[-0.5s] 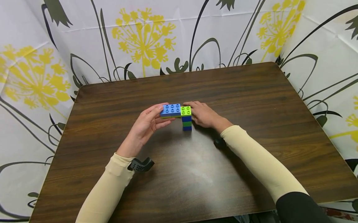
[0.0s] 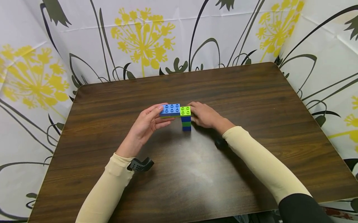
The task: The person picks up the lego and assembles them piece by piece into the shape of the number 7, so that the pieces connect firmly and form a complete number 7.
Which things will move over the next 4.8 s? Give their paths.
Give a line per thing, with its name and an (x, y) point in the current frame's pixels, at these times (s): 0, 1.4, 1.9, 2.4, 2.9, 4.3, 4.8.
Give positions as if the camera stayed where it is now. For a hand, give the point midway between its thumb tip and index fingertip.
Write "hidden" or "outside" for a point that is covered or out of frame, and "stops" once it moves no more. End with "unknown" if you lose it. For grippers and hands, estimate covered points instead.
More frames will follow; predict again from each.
orange lego brick: hidden (201, 105) (192, 105) (185, 107) stops
right hand: (180, 115) (196, 109) (185, 109) (179, 111) stops

